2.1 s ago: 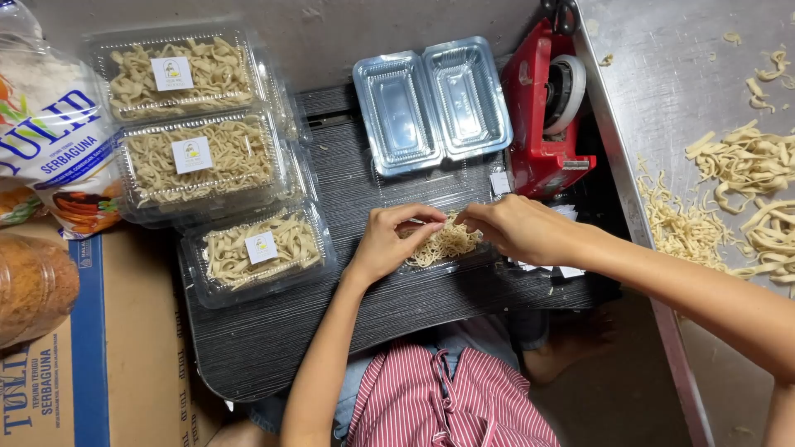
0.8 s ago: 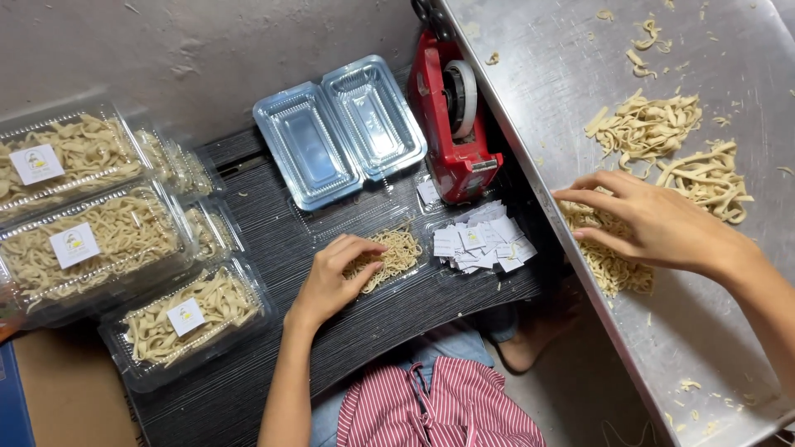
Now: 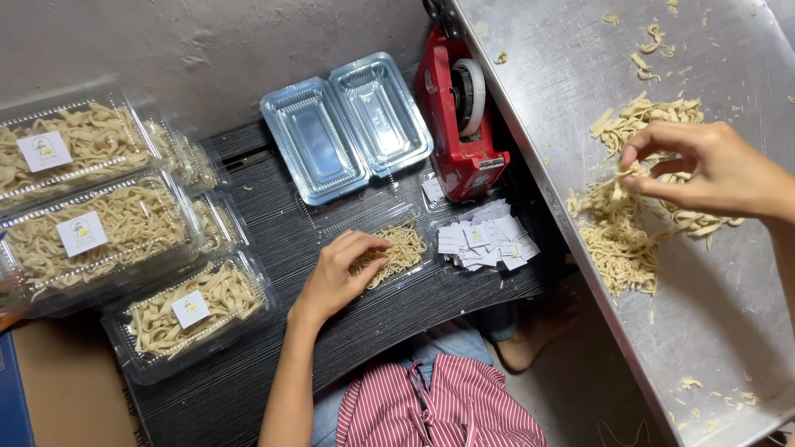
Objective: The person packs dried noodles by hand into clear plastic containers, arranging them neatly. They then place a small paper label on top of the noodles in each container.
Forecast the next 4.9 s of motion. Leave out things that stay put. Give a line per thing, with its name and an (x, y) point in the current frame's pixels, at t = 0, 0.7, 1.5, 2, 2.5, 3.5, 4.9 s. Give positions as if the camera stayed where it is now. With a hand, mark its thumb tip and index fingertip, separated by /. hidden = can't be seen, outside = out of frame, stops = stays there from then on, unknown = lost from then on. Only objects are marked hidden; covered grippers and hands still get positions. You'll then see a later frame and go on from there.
bunch of thin noodles: (617, 189) (578, 171) (385, 239) (379, 242) (374, 249) hidden hidden
left hand: (388, 264)/(390, 248) (384, 260)/(388, 249) (380, 257)/(377, 244) (369, 254)/(369, 236) (367, 267)/(378, 252) (396, 273)/(393, 248) (376, 262)/(400, 227)
right hand: (629, 187)/(619, 171) (592, 185)/(579, 158) (384, 250)/(382, 228) (390, 242)/(388, 234) (395, 233)/(391, 236) (519, 193)/(507, 180) (509, 223)/(506, 222)

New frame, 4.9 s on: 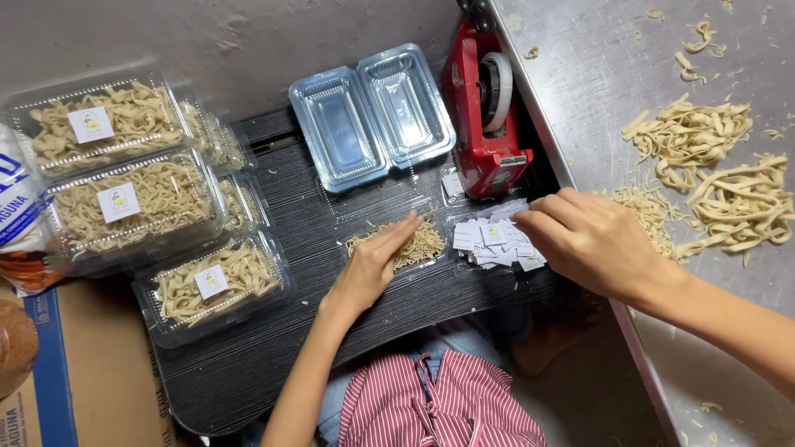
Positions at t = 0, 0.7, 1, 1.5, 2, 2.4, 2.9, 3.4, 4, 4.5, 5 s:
bunch of thin noodles: hidden hidden (643, 232) (684, 210) (636, 192) (408, 236) (364, 249) hidden hidden hidden hidden
left hand: (390, 251)/(416, 218) (424, 230)/(424, 212) (414, 247)/(411, 230) (409, 264)/(403, 256) (372, 267)/(382, 251) (367, 275)/(367, 254) (351, 258)/(354, 250) (382, 280)/(368, 272) (387, 261)/(372, 245) (377, 251)/(382, 238) (378, 252)/(385, 242)
right hand: (525, 220)/(522, 219) (628, 256)/(613, 207) (628, 248)/(628, 232) (690, 216)/(680, 198) (650, 198)/(638, 177) (403, 247)/(402, 227) (367, 254)/(371, 246) (390, 248)/(372, 249) (607, 195)/(586, 186) (643, 296)/(614, 240) (657, 268)/(653, 258)

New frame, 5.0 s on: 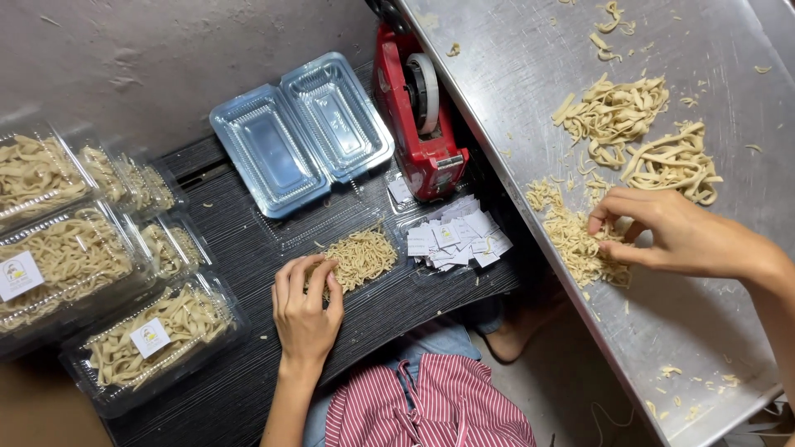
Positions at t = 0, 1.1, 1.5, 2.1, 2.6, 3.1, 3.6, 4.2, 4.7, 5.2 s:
bunch of thin noodles: (605, 237) (410, 243) (326, 264) (333, 261) (331, 263) (340, 259) (349, 259) (351, 257) (344, 254) (345, 259)
left hand: (328, 275)/(333, 263) (337, 288)/(333, 264) (333, 278)/(322, 255) (321, 277)/(324, 262) (323, 273)/(327, 266) (318, 274)/(321, 264) (339, 265)/(340, 259) (344, 265)/(342, 254) (340, 261)/(332, 256) (338, 264)/(334, 255)
right hand: (599, 250)/(595, 240) (410, 252)/(407, 250) (328, 284)/(327, 261) (338, 259)/(348, 261) (338, 268)/(344, 261) (347, 270)/(347, 255) (347, 272)/(327, 250) (353, 263)/(339, 251) (349, 263)/(329, 250) (348, 264)/(330, 255)

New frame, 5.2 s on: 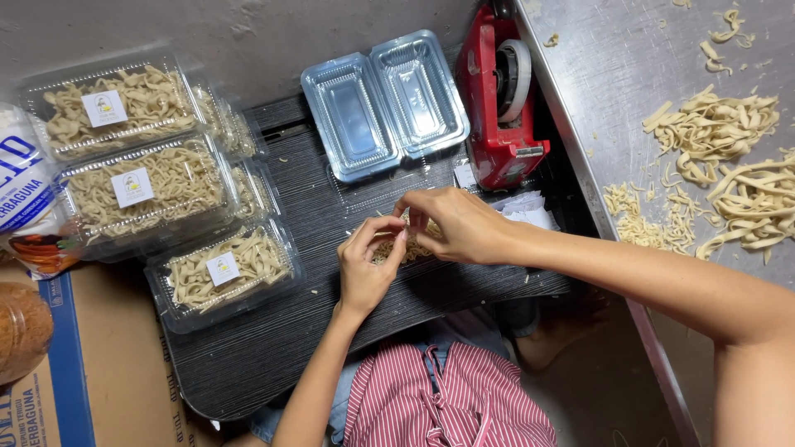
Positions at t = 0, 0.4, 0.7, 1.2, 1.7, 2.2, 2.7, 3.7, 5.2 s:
bunch of thin noodles: hidden hidden hidden hidden hidden hidden hidden (647, 227) (685, 170)
left hand: (406, 233)/(405, 223) (394, 233)/(395, 225) (391, 235)/(399, 229) (429, 267)/(429, 242) (429, 263)/(426, 226) (430, 262)/(428, 230) (429, 261)/(428, 230) (429, 260)/(429, 232) (426, 258)/(423, 234)
right hand: (418, 233)/(403, 222) (425, 232)/(424, 231) (428, 229)/(429, 229) (483, 195)/(475, 191) (612, 197)/(591, 167) (647, 269)/(625, 232) (631, 256)/(610, 219) (644, 229)/(629, 212) (688, 184)/(681, 160)

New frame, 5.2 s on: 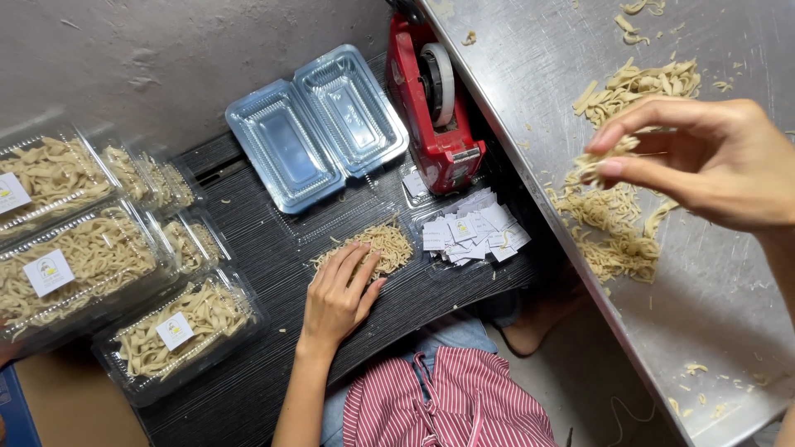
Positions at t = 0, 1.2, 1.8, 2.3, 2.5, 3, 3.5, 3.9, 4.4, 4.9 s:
bunch of thin noodles: (601, 164) (337, 258) hidden hidden hidden hidden hidden hidden hidden hidden
portion of thin noodles: (376, 250) (376, 250) (376, 250) (374, 243) (368, 252) (367, 255) (360, 252) (351, 248) (344, 250) (356, 254)
left hand: (385, 278)/(376, 255) (320, 266)/(321, 259) (345, 261)/(344, 258) (333, 266)/(336, 257) (344, 272)/(326, 266) (347, 289)/(320, 262) (341, 285)/(329, 245) (327, 263)/(326, 256) (343, 275)/(341, 255) (350, 238)/(347, 237)
right hand: (606, 178)/(596, 154) (355, 259)/(349, 238) (368, 247)/(365, 242) (366, 284)/(352, 281) (375, 275)/(375, 240) (369, 277)/(371, 239) (357, 281)/(345, 241) (350, 255)/(338, 240) (361, 266)/(341, 259) (396, 236)/(387, 232)

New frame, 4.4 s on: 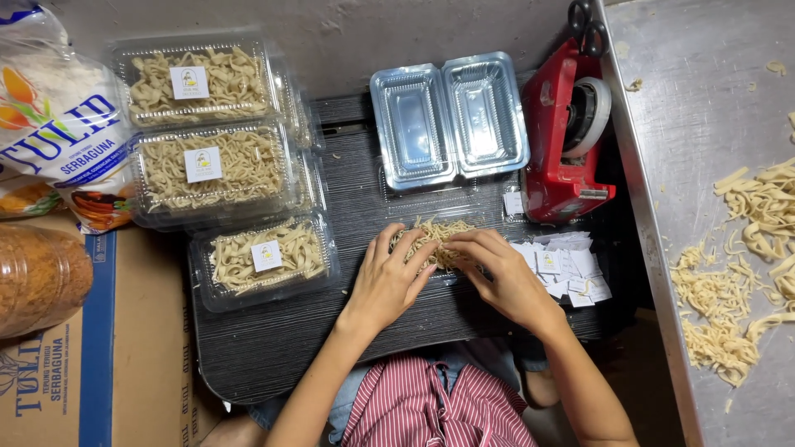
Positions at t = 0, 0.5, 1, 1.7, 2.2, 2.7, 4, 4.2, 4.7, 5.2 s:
bunch of thin noodles: hidden hidden (735, 302) (733, 305) (724, 306) (451, 244) (434, 251) hidden hidden hidden
left hand: (431, 265)/(434, 246) (465, 234)/(463, 232) (724, 346)/(742, 275) (691, 317)/(714, 304) (729, 313)/(739, 299) (460, 257)/(458, 240) (429, 253)/(433, 245) (440, 254)/(445, 240) (686, 290)/(694, 261) (698, 333)/(708, 307)
right hand: (457, 263)/(443, 250) (501, 248)/(496, 241) (528, 257)/(526, 256) (520, 259)/(522, 253) (499, 254)/(501, 246) (462, 263)/(462, 232) (448, 251)/(446, 250) (477, 263)/(468, 245) (708, 361)/(750, 337) (757, 347)/(753, 317)

